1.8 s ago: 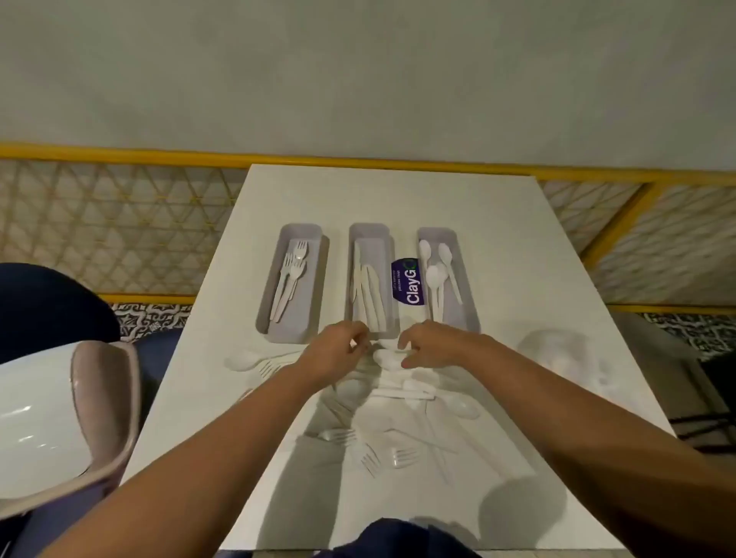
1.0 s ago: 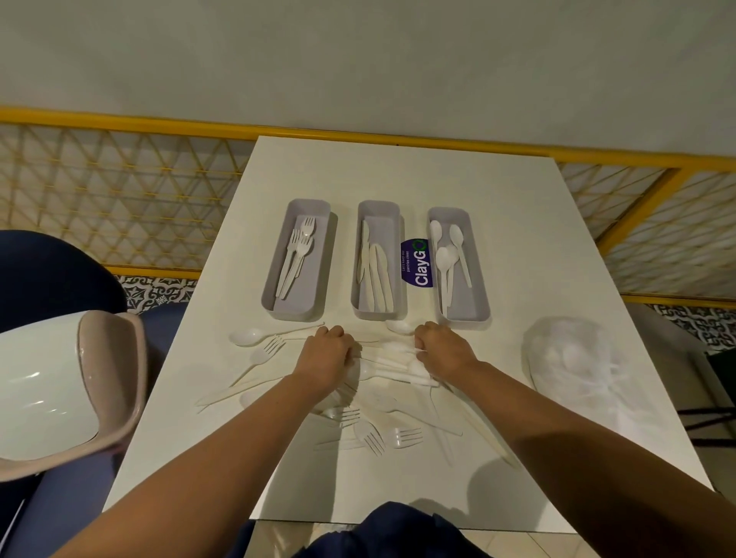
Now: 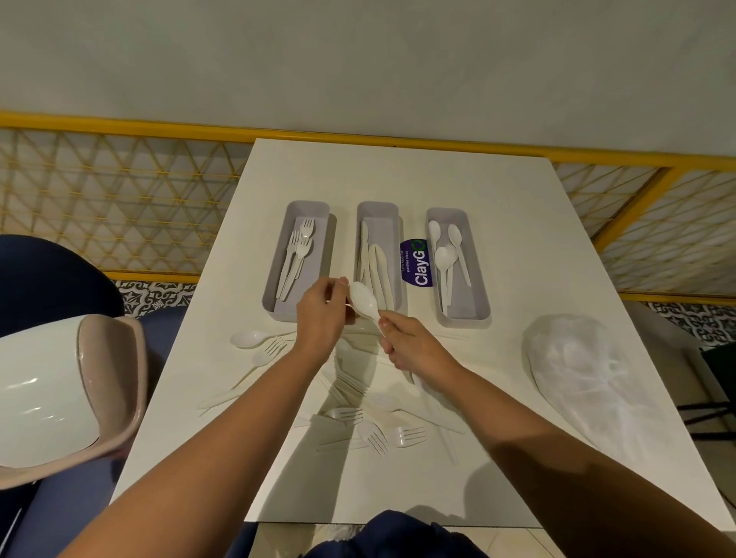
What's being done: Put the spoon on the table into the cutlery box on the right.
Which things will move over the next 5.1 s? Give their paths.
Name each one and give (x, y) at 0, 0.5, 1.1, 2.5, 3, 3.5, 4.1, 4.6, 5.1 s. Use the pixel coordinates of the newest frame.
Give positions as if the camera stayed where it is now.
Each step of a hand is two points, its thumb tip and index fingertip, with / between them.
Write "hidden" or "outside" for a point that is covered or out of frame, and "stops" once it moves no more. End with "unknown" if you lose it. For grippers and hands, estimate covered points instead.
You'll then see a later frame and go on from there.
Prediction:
white plastic spoon: (378, 323) (370, 342) (365, 338) (447, 268) (447, 267) (445, 272) (445, 272) (445, 272) hidden
white plastic spoon: hidden hidden (423, 380) (457, 247) (455, 253) (460, 247) (460, 247) (460, 247) hidden
white plastic spoon: (452, 380) (452, 380) (452, 380) (452, 380) (452, 380) (452, 380) (448, 380) (444, 367) (412, 357)
white plastic spoon: (419, 329) (419, 329) (419, 329) (419, 329) (419, 329) (419, 329) (425, 328) (427, 323) (414, 355)
left hand: (343, 278)/(348, 284) (358, 303)/(376, 310) (365, 305)/(375, 311) (439, 259)/(441, 245) (440, 270)/(441, 260) (427, 282)/(426, 289) (398, 330)/(405, 331) (393, 329)/(398, 326) (379, 340)/(384, 334)
right hand: (379, 319)/(367, 329) (388, 337)/(378, 340) (415, 375)/(419, 350) (455, 256)/(459, 243) (445, 264)/(461, 250) (451, 292)/(454, 285) (465, 399)/(468, 377) (472, 354)/(471, 356) (403, 325)/(393, 323)

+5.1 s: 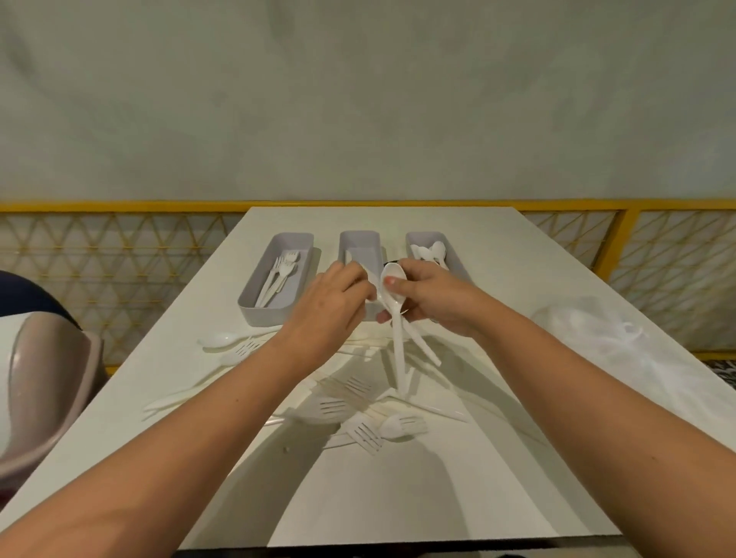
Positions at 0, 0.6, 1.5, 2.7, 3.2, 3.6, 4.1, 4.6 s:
white plastic spoon: (397, 316) (357, 296) (283, 291) (376, 240) (446, 257) stops
white plastic spoon: (400, 320) (364, 306) (284, 293) (374, 242) (446, 259) stops
white plastic spoon: hidden hidden (334, 344) (378, 243) (446, 256) (440, 257) (430, 258) (430, 258)
left hand: (359, 296)/(364, 298) (340, 264)/(373, 276) (291, 281)/(300, 289) (379, 232)/(389, 240) (428, 284)/(421, 266) (433, 289)/(424, 267) (423, 273)/(422, 263) (413, 321)/(414, 321)
right hand: (383, 278)/(373, 281) (336, 260)/(332, 259) (349, 351)/(350, 347) (384, 257)/(378, 246) (448, 266)/(443, 267) (436, 266)/(438, 269) (439, 277)/(439, 275) (479, 359)/(478, 348)

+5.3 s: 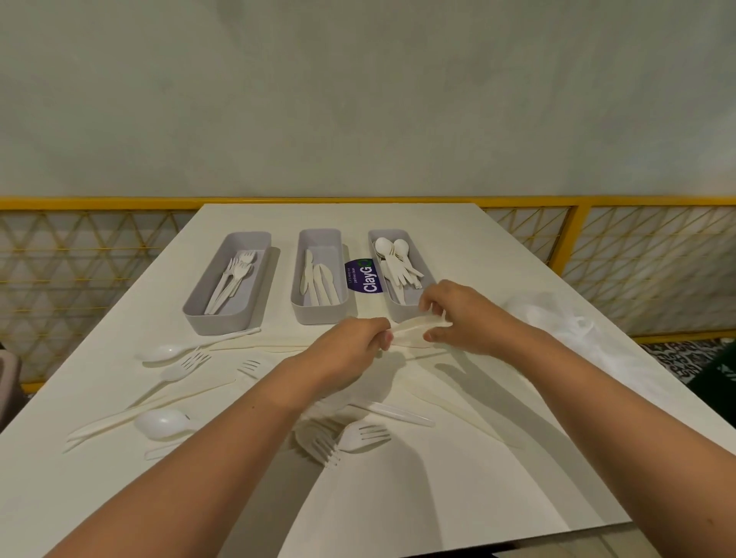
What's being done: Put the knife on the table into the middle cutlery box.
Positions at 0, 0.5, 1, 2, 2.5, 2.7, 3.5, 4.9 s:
cream plastic knife: (403, 329) (338, 301) (296, 297) (268, 316) (234, 315) (210, 318) (166, 337) (255, 240)
cream plastic knife: (460, 412) (445, 400) (385, 338) (268, 318) (235, 317) (214, 322) (168, 339) (259, 240)
cream plastic knife: hidden (408, 346) (393, 335) (362, 312) (249, 307) (230, 316) (175, 341) (255, 242)
cream plastic knife: hidden hidden (301, 356) (301, 356) (279, 355) (272, 354) (248, 353) (255, 237)
left hand: (385, 329)/(384, 349) (332, 303)/(334, 325) (296, 301)/(305, 323) (279, 310)/(295, 319) (248, 291)/(273, 287) (233, 296)/(257, 290) (171, 289)/(179, 295) (279, 242)/(295, 245)
right hand: (421, 335)/(419, 312) (447, 405)/(448, 397) (383, 330)/(386, 341) (371, 327)/(371, 323) (254, 303)/(249, 305) (230, 299)/(224, 299) (310, 345)/(308, 348) (280, 257)/(277, 268)

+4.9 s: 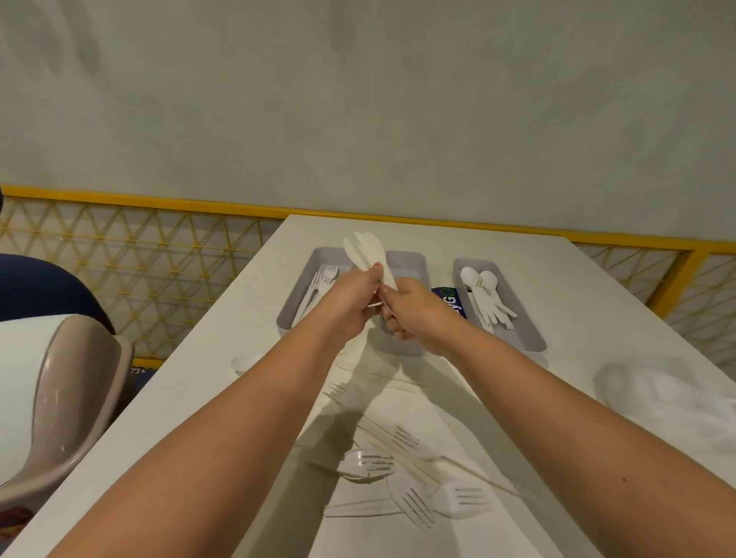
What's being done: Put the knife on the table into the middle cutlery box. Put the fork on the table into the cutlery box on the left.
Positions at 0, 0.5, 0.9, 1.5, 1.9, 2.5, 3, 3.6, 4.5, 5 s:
cream plastic knife: (375, 270) (386, 286) (394, 296) (404, 310) (404, 310) (404, 310) hidden hidden hidden hidden
cream plastic knife: (378, 270) (390, 286) (398, 296) (408, 310) (408, 310) (408, 310) hidden hidden hidden hidden
cream plastic knife: (370, 270) (381, 286) (389, 297) (399, 311) (399, 311) (399, 311) hidden hidden hidden hidden
cream plastic knife: (382, 270) (393, 286) (401, 297) (411, 310) (411, 310) (411, 310) hidden hidden hidden hidden
white plastic fork: (359, 412) (359, 412) (359, 412) (359, 412) (359, 412) (359, 408) (386, 380) (380, 375) (342, 373) (316, 371)
white plastic fork: (458, 464) (458, 464) (458, 464) (458, 464) (458, 464) (453, 444) (430, 362) (390, 384) (349, 384) (322, 381)
left hand: (378, 267)/(393, 272) (378, 307)/(379, 294) (378, 308)/(379, 289) (383, 296)/(387, 288) (370, 365)/(376, 359) (344, 402)/(345, 391) (360, 364)/(368, 362) (341, 348)/(362, 348) (337, 320)/(354, 337) (306, 317)/(319, 307)

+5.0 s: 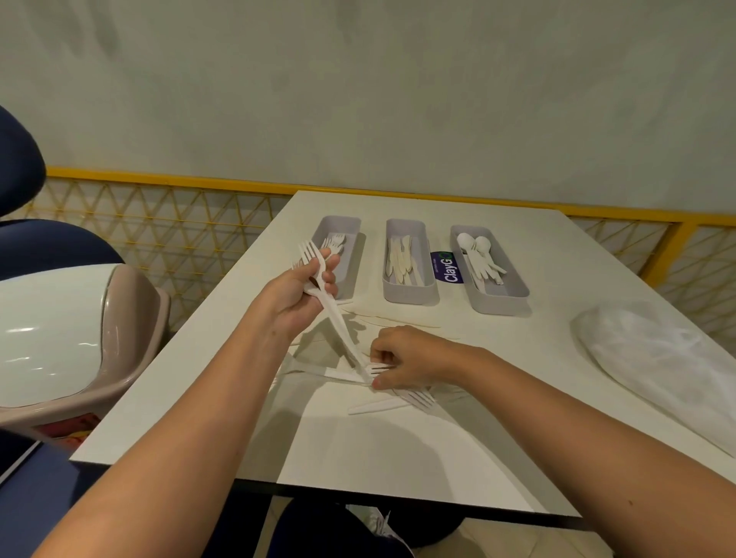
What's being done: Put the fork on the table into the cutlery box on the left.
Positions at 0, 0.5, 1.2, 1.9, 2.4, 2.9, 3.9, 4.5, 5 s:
white plastic fork: (330, 305) (336, 297) (353, 311) (344, 316) (340, 300) (345, 286) (332, 231) (325, 242) (321, 244)
white plastic fork: (335, 313) (339, 297) (357, 313) (348, 316) (345, 300) (350, 286) (334, 232) (328, 243) (325, 246)
white plastic fork: (351, 374) (392, 296) (355, 308) (343, 316) (339, 302) (341, 288) (331, 232) (325, 243) (322, 245)
white plastic fork: (400, 389) (400, 389) (400, 389) (401, 383) (384, 288) (347, 278) (332, 231) (329, 241) (327, 245)
left hand: (321, 261)/(332, 252) (332, 249)/(344, 246) (359, 234)/(381, 263) (360, 250)/(356, 265) (356, 245)/(365, 258) (325, 209)/(369, 240) (304, 242)/(304, 240) (305, 261)/(306, 250) (286, 266)/(275, 269)
right hand: (371, 383)/(382, 370) (387, 258)/(391, 271) (363, 251)/(360, 278) (400, 398)/(399, 377) (390, 275)/(389, 274) (344, 241)/(345, 243) (342, 244)/(329, 249) (324, 243)/(328, 242) (307, 252)/(308, 254)

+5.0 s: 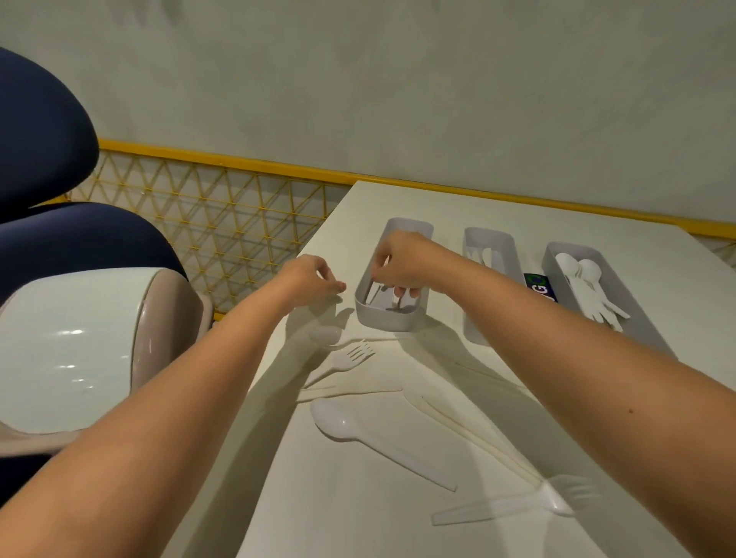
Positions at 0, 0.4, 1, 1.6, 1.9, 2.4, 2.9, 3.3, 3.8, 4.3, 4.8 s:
white plastic spoon: (354, 339) (348, 339) (369, 297) (429, 307) (453, 313) (493, 308) (616, 276) (615, 286) (614, 289) (642, 294) (642, 294)
white plastic spoon: (374, 441) (374, 441) (377, 436) (429, 303) (451, 312) (491, 308) (615, 274) (616, 286) (615, 289) (646, 294) (646, 294)
left hand: (346, 284)/(332, 286) (319, 331)/(317, 331) (331, 262)/(336, 268) (371, 272)/(393, 280) (401, 268)/(415, 285) (447, 267)/(454, 265) (587, 287)/(580, 253) (609, 347)/(590, 309) (604, 343)/(607, 295) (494, 328)/(498, 329) (434, 362)/(436, 353)
right hand: (375, 272)/(375, 273) (387, 340)/(390, 341) (393, 453)/(399, 447) (442, 324)/(448, 323) (457, 331)/(451, 322) (507, 316)/(475, 309) (622, 288)/(605, 267) (624, 296)/(618, 283) (601, 290)/(604, 278) (553, 319)/(546, 327) (530, 394)/(525, 386)

